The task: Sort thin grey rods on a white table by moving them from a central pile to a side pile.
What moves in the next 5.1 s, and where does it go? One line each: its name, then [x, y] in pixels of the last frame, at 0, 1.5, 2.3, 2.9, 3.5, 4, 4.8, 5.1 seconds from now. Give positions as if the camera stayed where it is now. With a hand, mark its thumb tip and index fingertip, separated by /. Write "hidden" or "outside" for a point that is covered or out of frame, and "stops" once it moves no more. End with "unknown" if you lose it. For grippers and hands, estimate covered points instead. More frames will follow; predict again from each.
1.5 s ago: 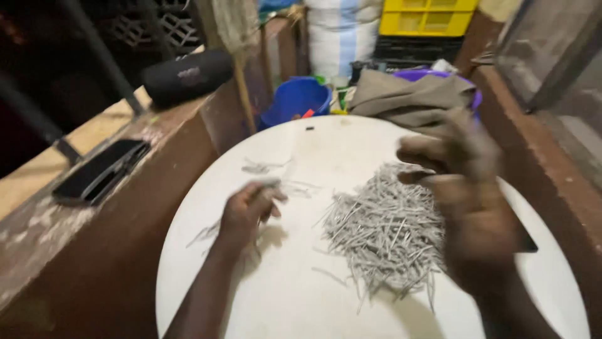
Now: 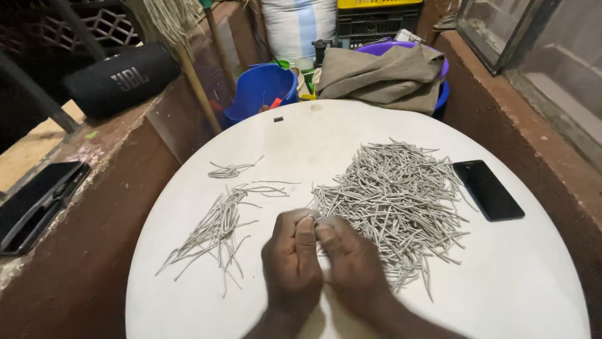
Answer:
thin grey rod: [315, 222] [341, 247] hidden hidden hidden hidden hidden hidden
thin grey rod: hidden hidden hidden hidden hidden [213, 207] [324, 221] [337, 219]
left hand: [305, 222]/[316, 218] [327, 258]/[320, 263] [340, 234]/[351, 223] [264, 188]/[278, 175] [197, 211]/[207, 210] [205, 213]/[213, 207] [304, 230]/[313, 194] [321, 222]/[316, 225]
right hand: [323, 231]/[315, 239] [353, 256]/[348, 253] [371, 209]/[359, 206] [402, 179]/[393, 160] [381, 200]/[372, 187] [379, 204]/[370, 192] [347, 222]/[346, 218] [355, 217]/[358, 220]

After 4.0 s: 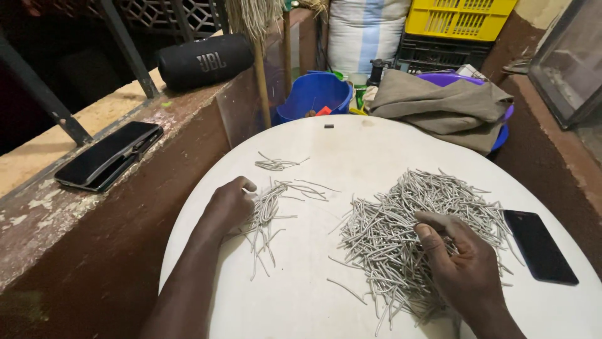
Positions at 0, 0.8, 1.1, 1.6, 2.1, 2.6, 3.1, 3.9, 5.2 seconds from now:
thin grey rod: [256, 194] [363, 234] [376, 235] [380, 240] [393, 246] [400, 252] [393, 262] [380, 237] [392, 306]
left hand: [248, 198]/[255, 194] [343, 237]/[359, 205] [361, 234]/[355, 235] [373, 235]/[377, 241] [373, 250]/[394, 236] [364, 259]/[400, 243] [354, 267]/[388, 259] [376, 242]/[386, 226] [381, 301]/[394, 315]
right hand: [423, 231]/[415, 217] [384, 241]/[383, 236] [395, 238]/[395, 241] [389, 242]/[376, 257] [400, 255]/[388, 252] [409, 264]/[393, 247] [397, 274]/[406, 285] [387, 245]/[371, 261] [406, 325]/outside

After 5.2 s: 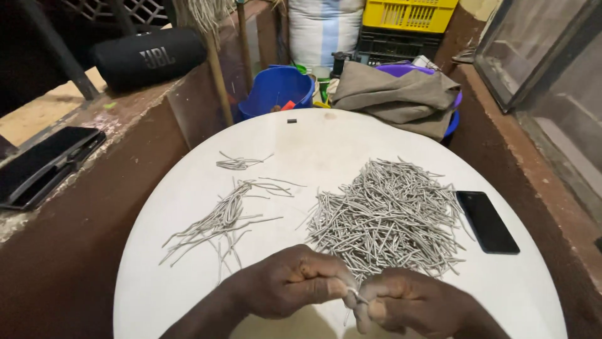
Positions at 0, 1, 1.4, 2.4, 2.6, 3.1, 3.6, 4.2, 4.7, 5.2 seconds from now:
thin grey rod: hidden hidden hidden [239, 184] [295, 205] [337, 224] [347, 228] [341, 231] [345, 238] [346, 237]
left hand: [342, 289]/[357, 302] [361, 233]/[363, 235] [283, 196]/[293, 180] [229, 188]/[232, 184] [275, 202]/[282, 201] [309, 230]/[325, 218] [339, 237]/[337, 238] [333, 236]/[334, 236] [340, 241]/[342, 237] [338, 237]/[339, 239]
right hand: [369, 309]/[385, 332] [410, 191]/[402, 178] [413, 203]/[404, 193] [397, 217]/[388, 207] [366, 230]/[359, 217] [354, 235]/[360, 253] [364, 232]/[370, 260] [348, 232]/[356, 271] [353, 249]/[352, 284] [357, 242]/[359, 274]

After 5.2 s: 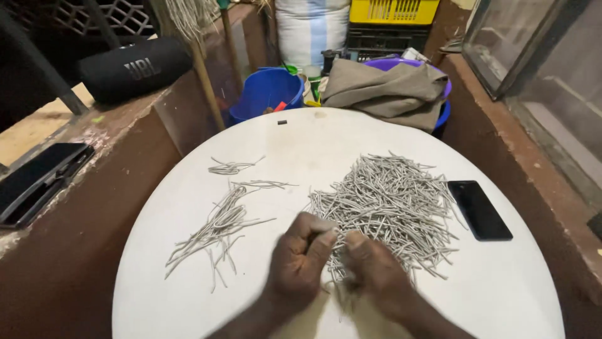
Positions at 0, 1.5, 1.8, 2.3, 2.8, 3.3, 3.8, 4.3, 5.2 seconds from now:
thin grey rod: hidden hidden hidden hidden hidden [256, 220] [268, 209] [326, 225] [341, 242]
left hand: [331, 234]/[333, 235] [328, 254]/[328, 257] [354, 242]/[357, 248] [277, 199]/[281, 192] [238, 195]/[234, 200] [233, 226]/[233, 231] [242, 217]/[243, 223] [317, 228]/[310, 232] [334, 247]/[321, 260]
right hand: [352, 237]/[356, 268] [371, 224]/[394, 253] [379, 194]/[379, 180] [406, 185]/[403, 184] [389, 200]/[383, 201] [384, 206]/[379, 209] [377, 214]/[373, 214] [340, 228]/[342, 243] [350, 239]/[372, 261]

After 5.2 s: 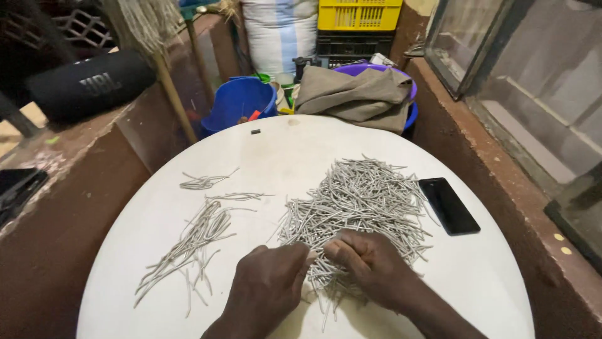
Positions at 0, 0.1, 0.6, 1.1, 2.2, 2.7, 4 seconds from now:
thin grey rod: [319, 250] [318, 248] [316, 248] [328, 265] hidden hidden hidden
left hand: [311, 257]/[300, 271] [308, 254]/[304, 261] [309, 254]/[298, 264] [312, 273]/[309, 284] [167, 268]/[164, 265] [174, 257]/[181, 258] [294, 243]/[293, 231]
right hand: [327, 246]/[351, 267] [326, 242]/[328, 266] [324, 242]/[333, 267] [336, 260]/[368, 268] [368, 199]/[364, 191] [362, 208]/[358, 206] [313, 250]/[305, 244]

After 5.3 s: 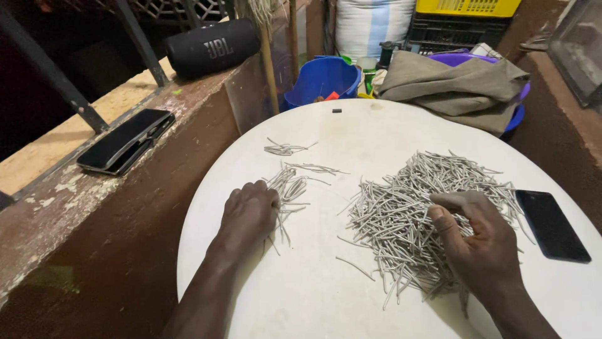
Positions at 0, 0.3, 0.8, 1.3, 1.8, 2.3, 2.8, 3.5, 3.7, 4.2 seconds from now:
thin grey rod: hidden [324, 198] [368, 228] [374, 224] [374, 224] [381, 226] [378, 223] [386, 224] [388, 224] [393, 224]
left hand: [266, 206]/[276, 212] [308, 203]/[309, 208] [361, 232]/[367, 215] [350, 230]/[350, 233] [356, 220]/[362, 230] [370, 234]/[378, 223] [368, 222]/[374, 227] [379, 229]/[384, 227] [378, 252]/[389, 236] [372, 238]/[395, 221]
right hand: [436, 212]/[432, 200] [408, 220]/[406, 210] [377, 237]/[380, 242] [394, 228]/[384, 247] [391, 233]/[369, 241] [399, 225]/[408, 266] [390, 224]/[387, 269] [387, 235]/[383, 271] [414, 225]/[444, 258] [405, 219]/[399, 261]

